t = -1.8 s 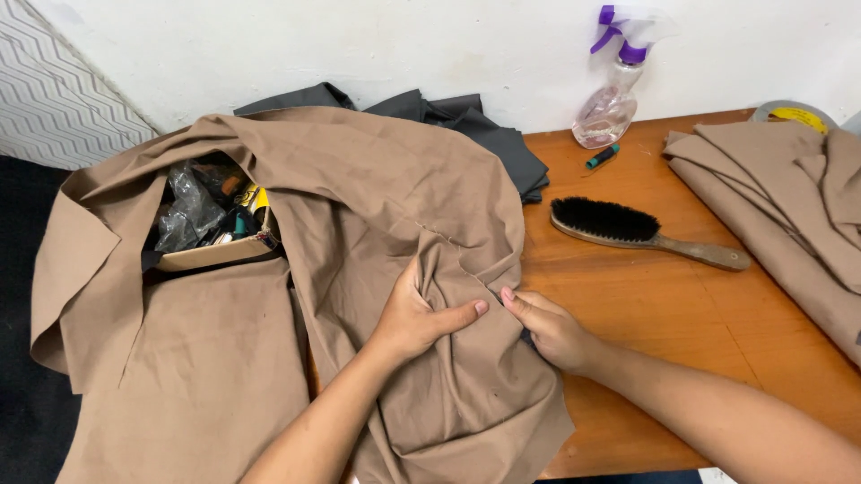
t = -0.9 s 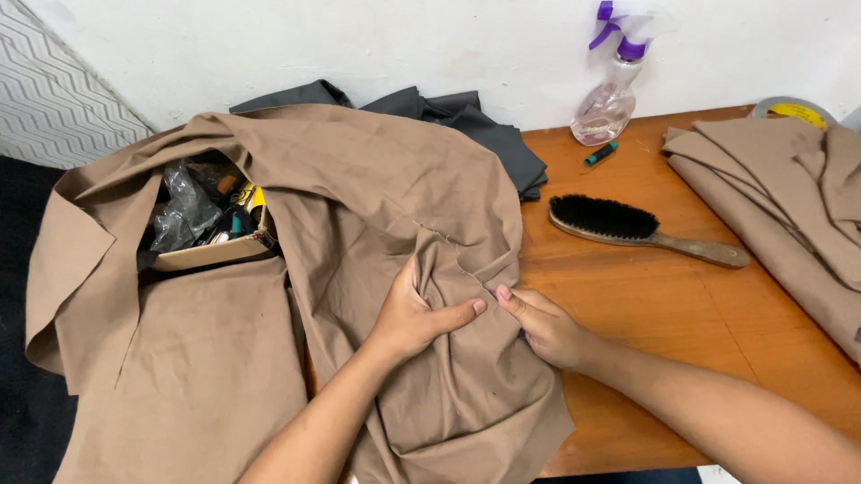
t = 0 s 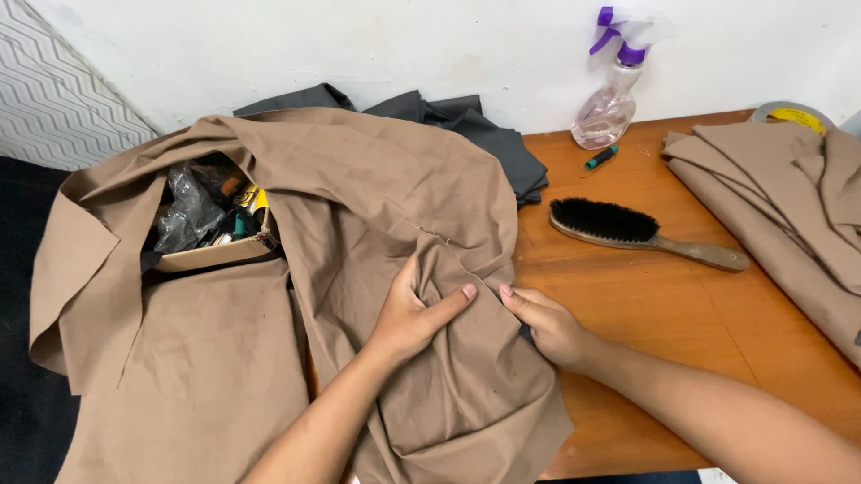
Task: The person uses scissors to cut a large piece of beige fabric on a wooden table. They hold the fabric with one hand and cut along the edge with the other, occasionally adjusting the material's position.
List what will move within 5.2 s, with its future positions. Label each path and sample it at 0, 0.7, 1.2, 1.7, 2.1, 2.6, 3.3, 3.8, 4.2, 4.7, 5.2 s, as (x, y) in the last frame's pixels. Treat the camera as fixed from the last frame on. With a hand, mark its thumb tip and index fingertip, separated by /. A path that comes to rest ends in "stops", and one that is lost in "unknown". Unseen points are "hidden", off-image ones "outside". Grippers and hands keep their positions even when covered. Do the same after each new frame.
small dark thread snips: (523, 327) (517, 318) (516, 315) stops

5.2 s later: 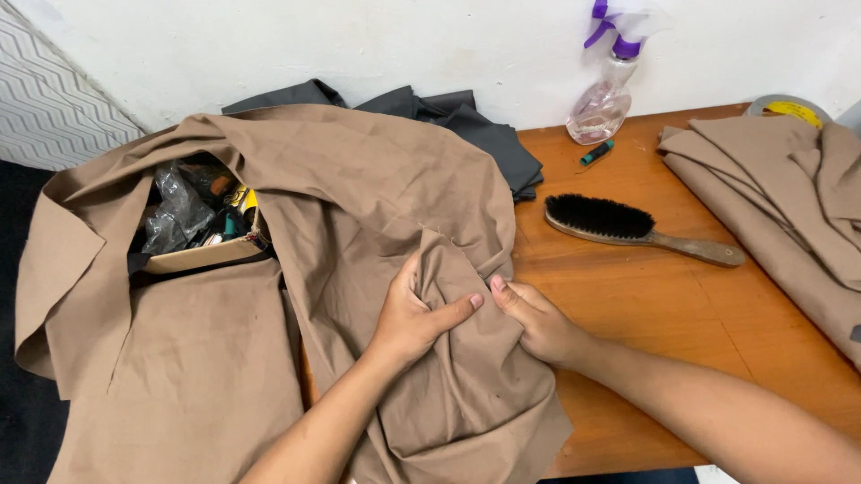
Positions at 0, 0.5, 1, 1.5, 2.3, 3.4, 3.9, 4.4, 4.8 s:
large beige fabric piece: (390, 262) (391, 261) (391, 262) (391, 264) (395, 272) (398, 268) (391, 271) (396, 272) (399, 278)
small dark thread snips: (509, 309) (510, 310) (510, 310) (514, 312) (488, 299) (493, 286) (545, 246) (528, 269) (525, 273)
left hand: (480, 296)/(458, 249) (480, 293)/(458, 250) (478, 294)/(456, 250) (482, 290)/(463, 252) (470, 283)/(465, 274) (464, 278)/(456, 262) (458, 292)/(456, 281) (451, 266)/(453, 261) (461, 266)/(461, 266)
right hand: (495, 279)/(474, 315) (494, 279)/(478, 314) (498, 278)/(482, 316) (511, 261)/(460, 284) (495, 292)/(463, 295) (505, 290)/(478, 279) (557, 218)/(522, 244) (537, 240)/(509, 268) (533, 251)/(507, 269)

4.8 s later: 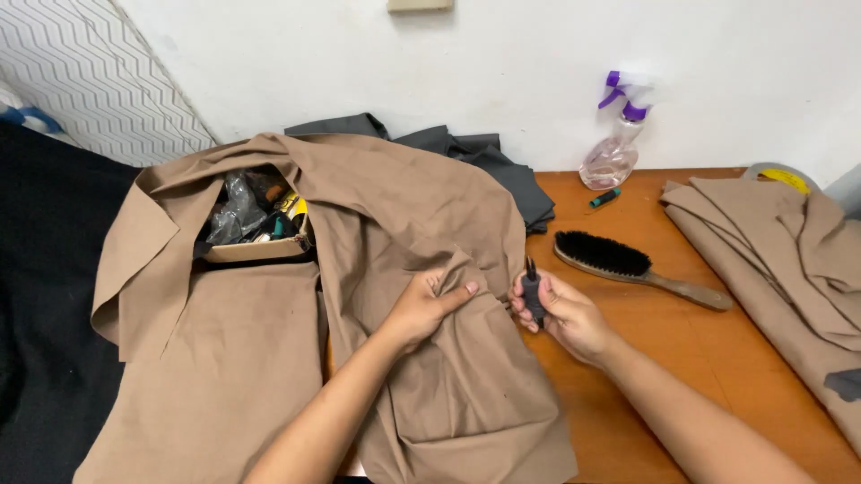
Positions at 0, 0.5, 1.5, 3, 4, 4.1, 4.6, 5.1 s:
large beige fabric piece: (424, 288) (415, 278) stops
small dark thread snips: (533, 294) (534, 295) (521, 319) (524, 322) (522, 315) (522, 315) (521, 317) (518, 308)
left hand: (478, 282)/(478, 283) (477, 267)/(479, 267) (493, 294)/(480, 264) (500, 302)/(483, 273) (502, 308)/(483, 278) (501, 310)/(483, 279) (502, 309)/(484, 281) (487, 284)/(477, 273)
right hand: (542, 276)/(518, 290) (506, 302)/(508, 294) (512, 292)/(485, 306) (517, 299)/(489, 310) (511, 289)/(482, 306) (511, 289)/(482, 306) (516, 294)/(490, 313) (508, 282)/(483, 308)

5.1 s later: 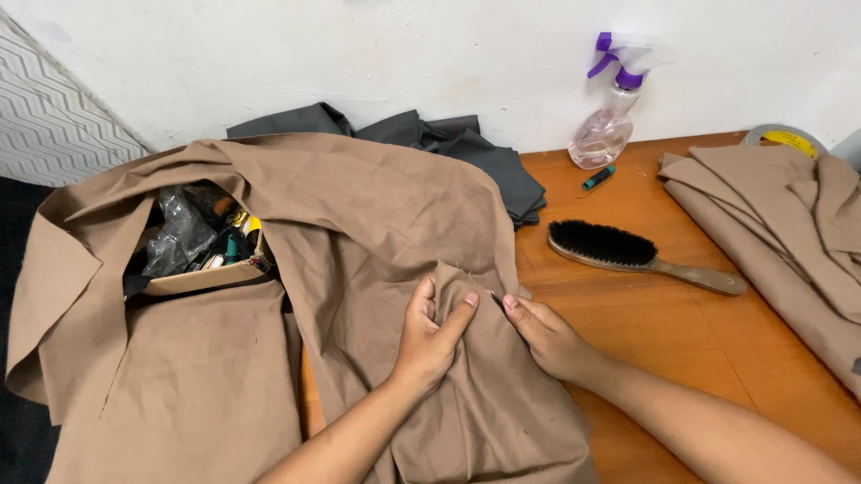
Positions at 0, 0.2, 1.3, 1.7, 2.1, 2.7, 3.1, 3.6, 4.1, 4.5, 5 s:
small dark thread snips: (517, 324) (515, 327) (513, 325) (514, 327) (515, 326) (514, 325) (514, 322) (531, 304) (537, 296) (517, 327) (518, 330)
left hand: (478, 297)/(465, 283) (485, 300)/(471, 286) (489, 305)/(473, 292) (489, 305)/(473, 292) (489, 306)/(473, 293) (461, 292)/(459, 289) (463, 297)/(445, 269) (487, 317)/(455, 276) (486, 315)/(457, 276) (485, 303)/(464, 269) (484, 307)/(466, 277)
right hand: (503, 294)/(477, 327) (506, 293)/(481, 322) (512, 293)/(481, 317) (507, 290)/(474, 315) (506, 289)/(475, 317) (502, 296)/(475, 327) (505, 293)/(473, 323) (491, 311)/(495, 299) (506, 296)/(503, 295) (510, 289)/(486, 299) (510, 297)/(485, 308)

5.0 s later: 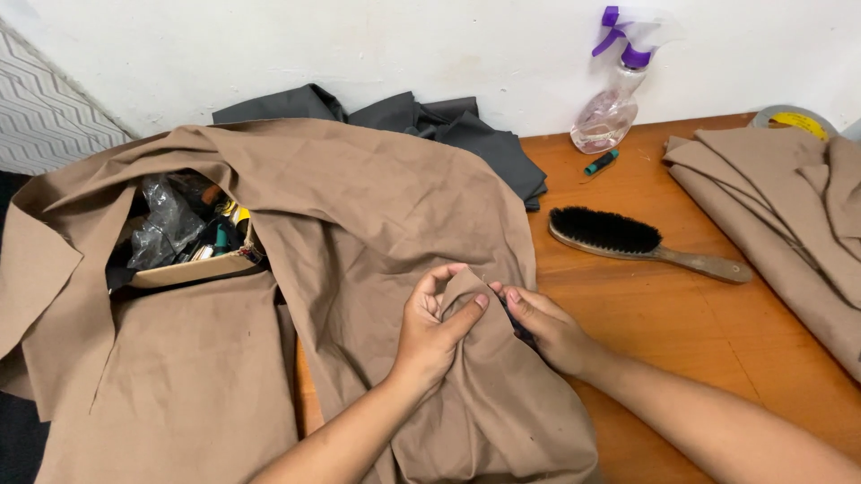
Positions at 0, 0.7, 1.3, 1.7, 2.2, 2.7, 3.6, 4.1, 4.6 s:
left hand: (483, 298)/(464, 267) (484, 299)/(467, 267) (487, 299)/(469, 267) (482, 293)/(468, 266) (487, 297)/(476, 283) (490, 301)/(480, 287) (477, 290)/(469, 288) (460, 287)/(463, 279) (479, 291)/(463, 281)
right hand: (510, 287)/(484, 299) (514, 293)/(490, 307) (506, 287)/(479, 305) (508, 284)/(494, 315) (508, 284)/(487, 310) (507, 285)/(484, 310) (486, 313)/(490, 313) (491, 315)/(495, 313) (506, 300)/(489, 295)

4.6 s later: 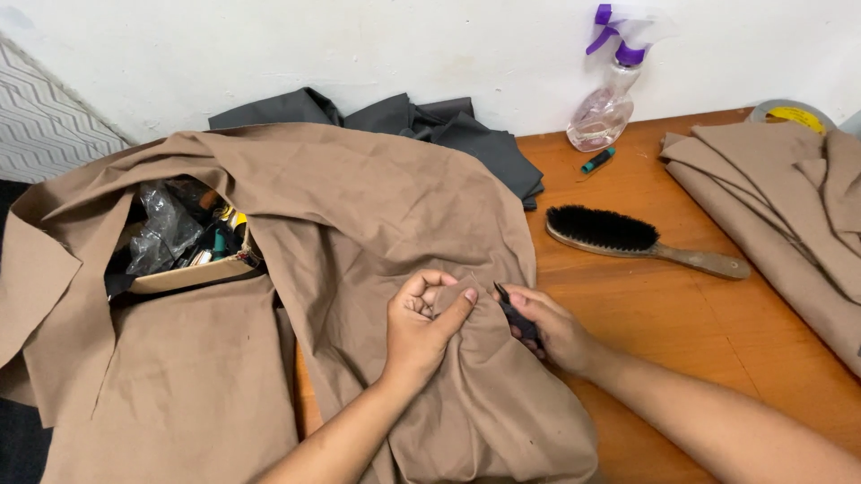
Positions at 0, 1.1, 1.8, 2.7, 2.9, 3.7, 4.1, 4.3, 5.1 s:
small dark thread snips: (518, 316) (515, 323) (515, 324) (513, 321) (513, 323) (512, 325) (523, 302) (531, 291) (528, 310)
left hand: (476, 292)/(460, 282) (481, 305)/(462, 291) (484, 303)/(461, 290) (480, 302)/(458, 289) (480, 301)/(458, 287) (478, 301)/(456, 288) (487, 307)/(461, 284) (491, 315)/(463, 285) (481, 297)/(471, 282)
right hand: (503, 300)/(487, 296) (503, 293)/(481, 308) (497, 293)/(479, 319) (500, 293)/(483, 297) (499, 294)/(480, 307) (494, 290)/(467, 309) (509, 280)/(497, 307) (493, 301)/(494, 296) (526, 279)/(498, 299)

